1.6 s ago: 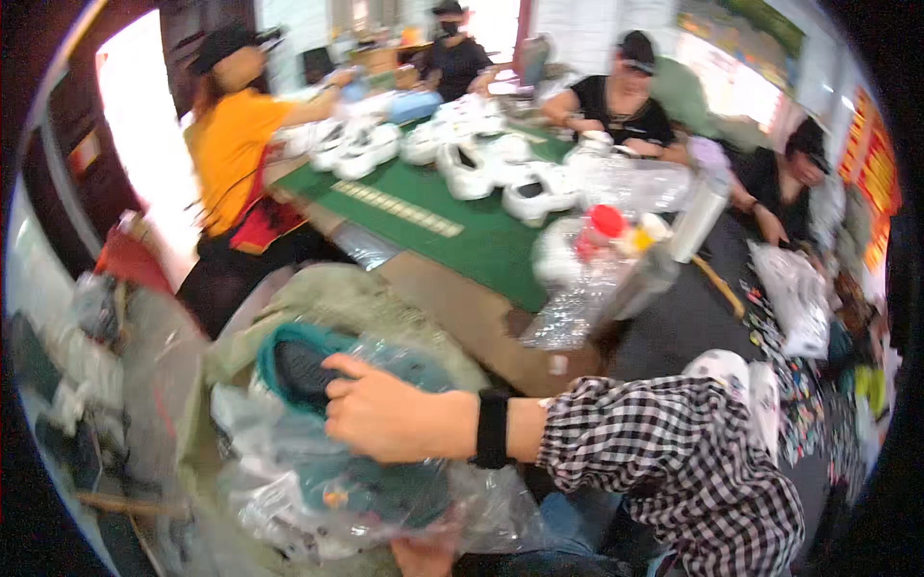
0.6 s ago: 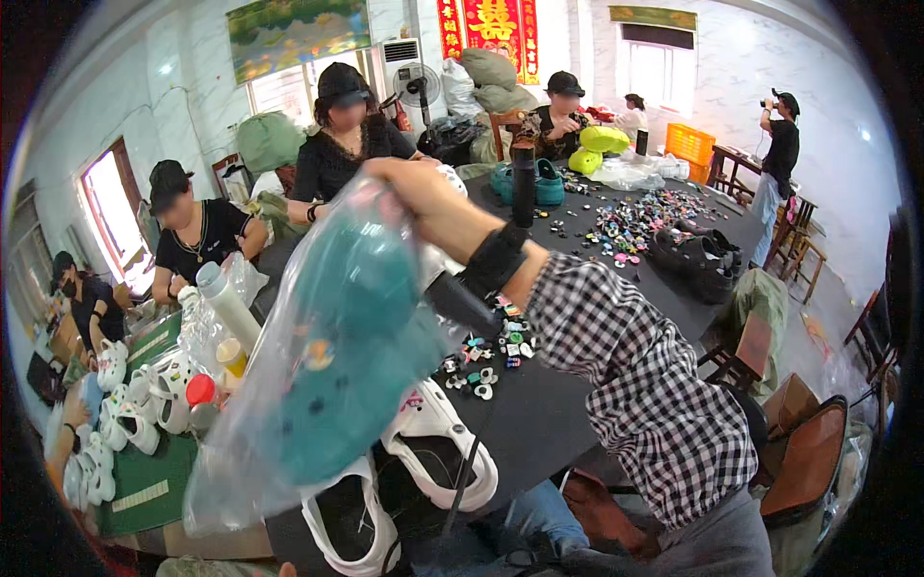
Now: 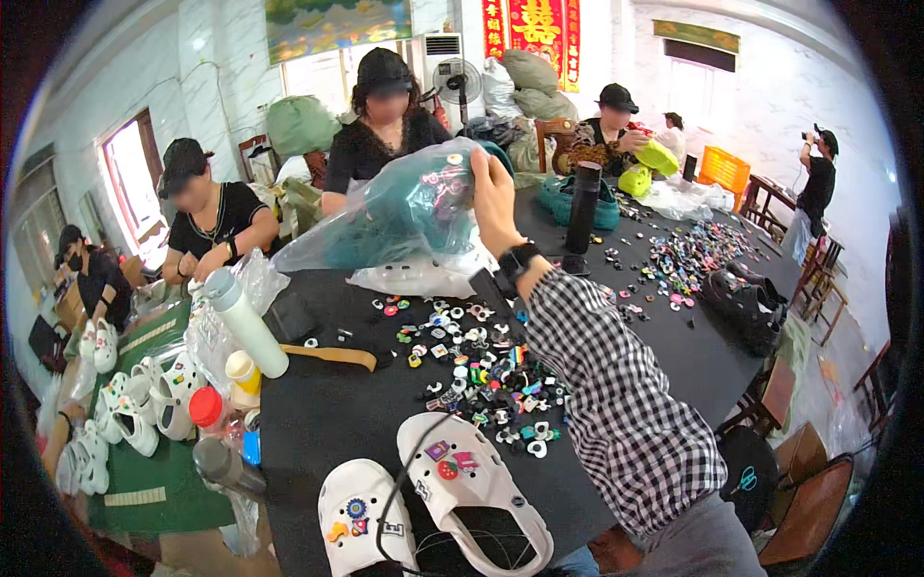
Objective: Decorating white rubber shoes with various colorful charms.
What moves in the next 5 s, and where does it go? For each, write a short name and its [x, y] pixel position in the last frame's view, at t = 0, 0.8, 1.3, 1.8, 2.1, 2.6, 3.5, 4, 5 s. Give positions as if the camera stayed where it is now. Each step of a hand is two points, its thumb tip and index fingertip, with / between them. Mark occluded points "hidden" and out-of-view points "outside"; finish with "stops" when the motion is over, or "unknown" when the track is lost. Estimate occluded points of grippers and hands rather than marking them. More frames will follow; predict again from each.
teal clogs in clear plastic bag: [404, 206] [422, 301] [437, 308] [450, 301] stops
white clog with yellow charm: [367, 531] [367, 531] [368, 535] [380, 545] [378, 553] outside outside outside outside
white clog with strawberry charm: [472, 490] [472, 490] [472, 490] [472, 490] [472, 490] [478, 505] [498, 542] stops
red and blue square charm: [358, 528] [358, 528] [360, 531] [365, 542] [369, 548] [375, 560] outside outside outside
blue gear-shaped charm: [355, 508] [355, 508] [356, 516] [381, 538] [371, 533] [378, 549] outside outside [410, 576]
right hand: [477, 149]/[472, 168] [442, 304]/[464, 291] [534, 352]/[530, 319] outside outside [524, 564]/[510, 550] outside outside outside

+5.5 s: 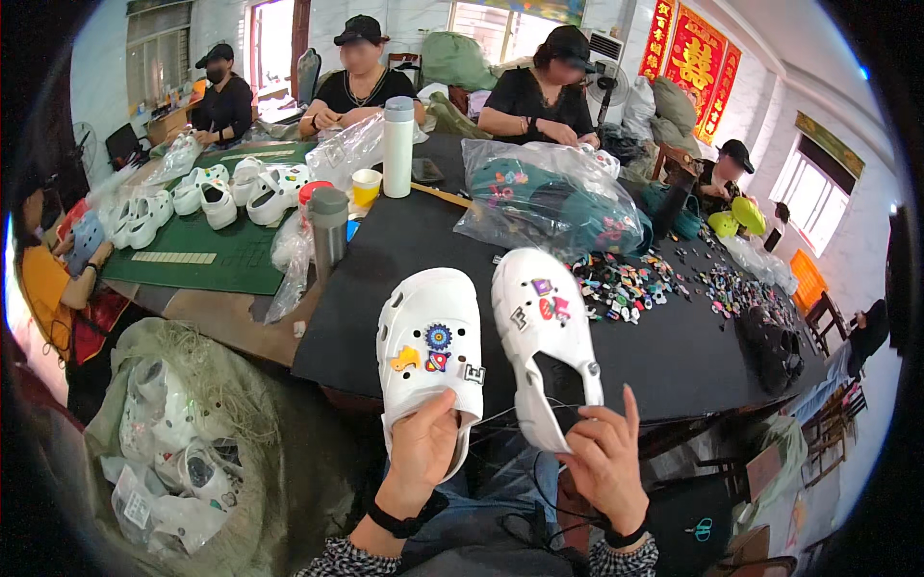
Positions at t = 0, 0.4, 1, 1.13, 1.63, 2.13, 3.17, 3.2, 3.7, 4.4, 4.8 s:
red and blue square charm: [436, 362] [441, 363] [443, 369] [439, 372] [444, 378] [433, 381] hidden hidden hidden hidden hidden
blue gear-shaped charm: [437, 336] [444, 338] [445, 343] [441, 347] [446, 353] [430, 357] [433, 355] [433, 355] [432, 358] [417, 338] [422, 337]
left hand: [447, 393]/[436, 357] [453, 392]/[440, 356] [449, 401]/[439, 366] [446, 405]/[437, 370] [448, 402]/[438, 370] [431, 405]/[430, 379] [428, 406]/[439, 392] [426, 406]/[437, 391] [445, 419]/[452, 406] [406, 396]/[413, 367] [413, 392]/[414, 365]
right hand: [563, 457]/[567, 445] [571, 437]/[576, 406] [508, 434]/[504, 407] [479, 422]/[474, 387] [476, 420]/[484, 387] [467, 401]/[477, 384] [450, 413]/[439, 374] [450, 413]/[439, 375] [436, 415]/[434, 375] [420, 409]/[421, 392] [502, 440]/[498, 414]

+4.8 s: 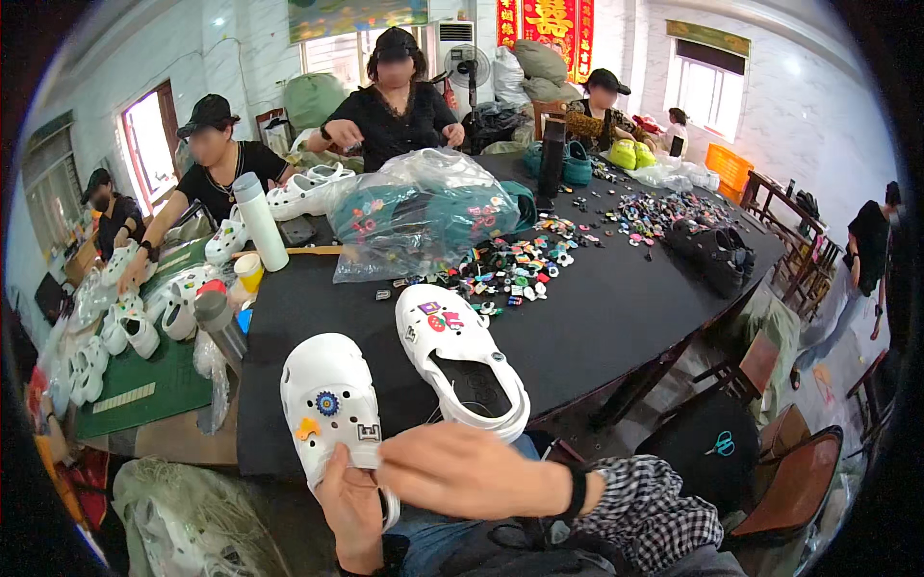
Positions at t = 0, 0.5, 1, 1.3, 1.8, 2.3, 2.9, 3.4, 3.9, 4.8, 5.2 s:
blue gear-shaped charm: [326, 402] [327, 391] [325, 401] [324, 404] [325, 404] [323, 404] [332, 427] [331, 423] [328, 407] [335, 407] [335, 412]
round pink donut charm: hidden hidden hidden hidden hidden hidden hidden hidden [513, 268] [506, 271] [499, 281]
left hand: [340, 455]/[333, 429] [334, 440]/[328, 417] [334, 450]/[338, 436] [334, 445]/[339, 443] [331, 445]/[335, 443] [329, 446]/[335, 443] [337, 471]/[341, 452] [339, 460]/[342, 448] [337, 447]/[336, 442] [346, 453]/[332, 429] [346, 452]/[343, 449]
right hand: [412, 482]/[389, 464] [562, 277]/[561, 275] [541, 269]/[537, 268] [544, 276]/[541, 273] [533, 273]/[535, 272] [517, 270]/[518, 266] [498, 247]/[505, 244] [500, 247]/[502, 247] [514, 261]/[508, 264] [510, 283]/[505, 279] [503, 280]/[496, 274]

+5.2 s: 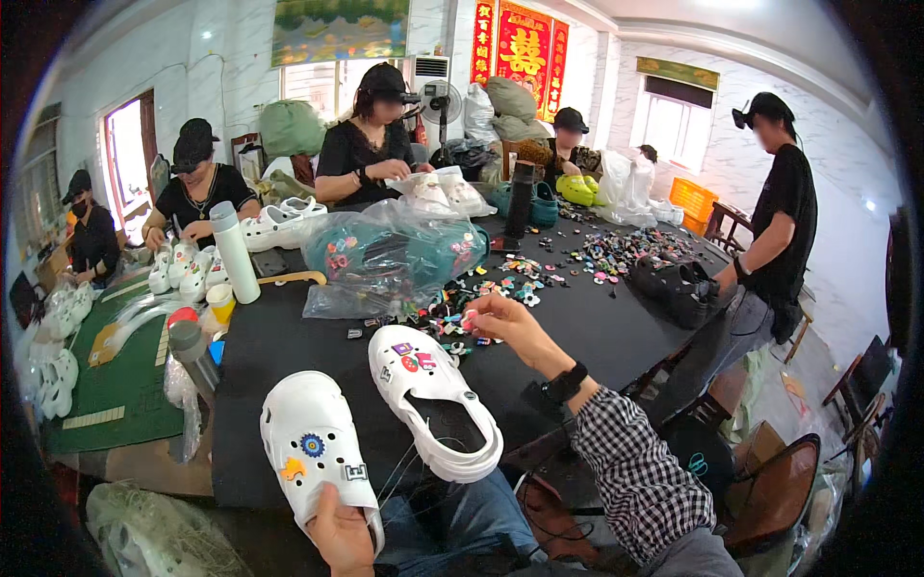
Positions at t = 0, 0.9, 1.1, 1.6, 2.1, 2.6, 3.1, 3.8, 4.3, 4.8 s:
white clog with yellow charm: [319, 460] [318, 469] [327, 466] [341, 470] [354, 469] [362, 466] [350, 466] [353, 461] [352, 460] [344, 460]
blue gear-shaped charm: [312, 446] [315, 470] [320, 465] [343, 468] [363, 463] [373, 463] hidden hidden hidden hidden
round pink donut charm: [471, 320] [356, 478] [359, 477] [371, 483] [381, 486] [364, 493] [363, 492] hidden hidden hidden
left hand: [324, 486]/[321, 483] [327, 497]/[341, 500] [329, 502]/[343, 498] [360, 506]/[340, 476] [372, 500]/[353, 472] [378, 504]/[360, 476] [376, 500]/[349, 472] [373, 503]/[344, 470] [356, 496]/[345, 468] [343, 489]/[338, 465]
right hand: [475, 320]/[468, 314] [364, 483]/[355, 466] [367, 484]/[357, 469] [380, 488]/[370, 475] [388, 491]/[387, 475] [378, 496]/[374, 482] [373, 494]/[332, 468] [333, 502]/[346, 478] [325, 501]/[349, 481] [323, 493]/[322, 465]

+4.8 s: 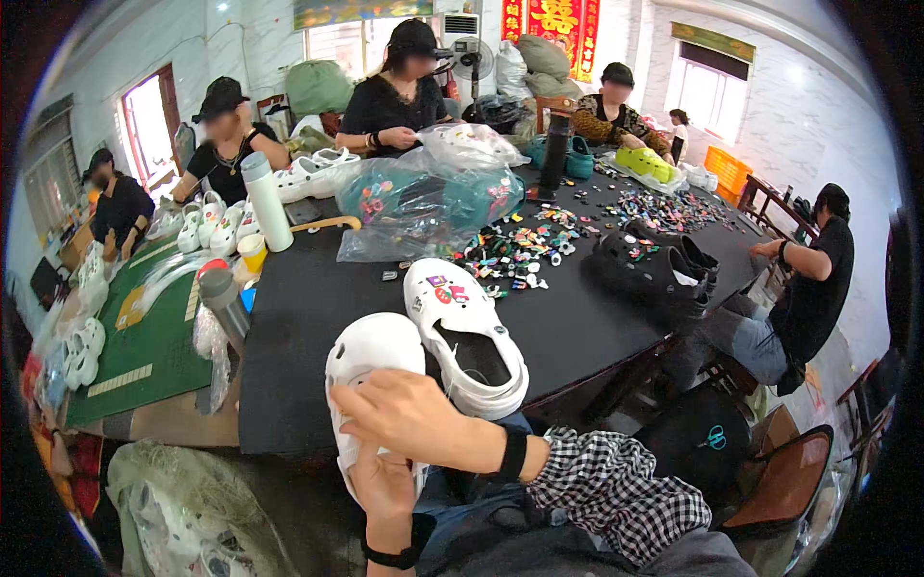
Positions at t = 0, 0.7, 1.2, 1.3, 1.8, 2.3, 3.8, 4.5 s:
white clog with yellow charm: [372, 404] [385, 402] [386, 404] [383, 407] [391, 404] [380, 406] [392, 417] [378, 423]
round pink donut charm: hidden hidden [388, 416] [385, 417] [392, 418] [382, 424] [399, 439] [392, 447]
left hand: [369, 433]/[366, 410] [388, 430]/[383, 405] [381, 424]/[369, 398] [379, 426]/[367, 400] [383, 429]/[370, 403] [389, 432]/[370, 406] [408, 442]/[389, 418] [405, 453]/[373, 421]
right hand: [350, 435]/[351, 405] [367, 408]/[376, 397] [489, 258]/[462, 290] [493, 243]/[473, 271] [497, 212]/[490, 221] [388, 431]/[381, 412] [406, 441]/[397, 425] [383, 430]/[329, 388]

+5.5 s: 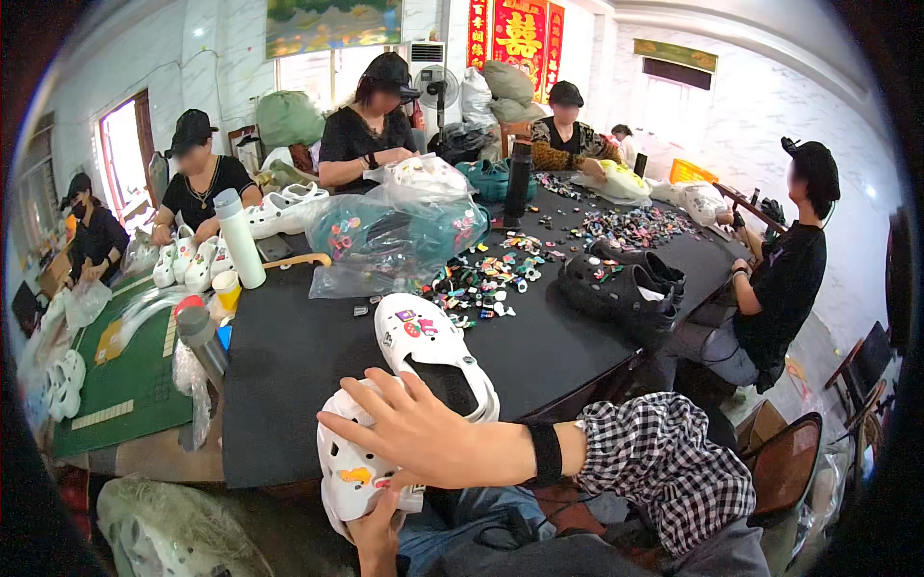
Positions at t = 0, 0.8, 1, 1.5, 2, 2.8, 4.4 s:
white clog with yellow charm: [364, 459] [358, 463] [360, 459] [355, 467] [340, 464] [342, 446] [308, 458]
white clog with strawberry charm: [435, 361] [435, 361] [435, 361] [435, 361] [435, 361] [435, 361] [383, 397]
round pink donut charm: [383, 483] [371, 477] [374, 476] [388, 479] [378, 464] [346, 464] [301, 478]
left hand: [394, 491]/[351, 458] [389, 484]/[354, 458] [392, 482]/[358, 456] [403, 481]/[385, 457] [396, 472]/[374, 448] [357, 471]/[337, 449] [304, 484]/[302, 457]
right hand: [396, 475]/[324, 415] [370, 459]/[311, 423] [368, 457]/[316, 420] [392, 466]/[332, 408] [388, 450]/[324, 404] [391, 417]/[358, 352] [436, 490]/[423, 469]

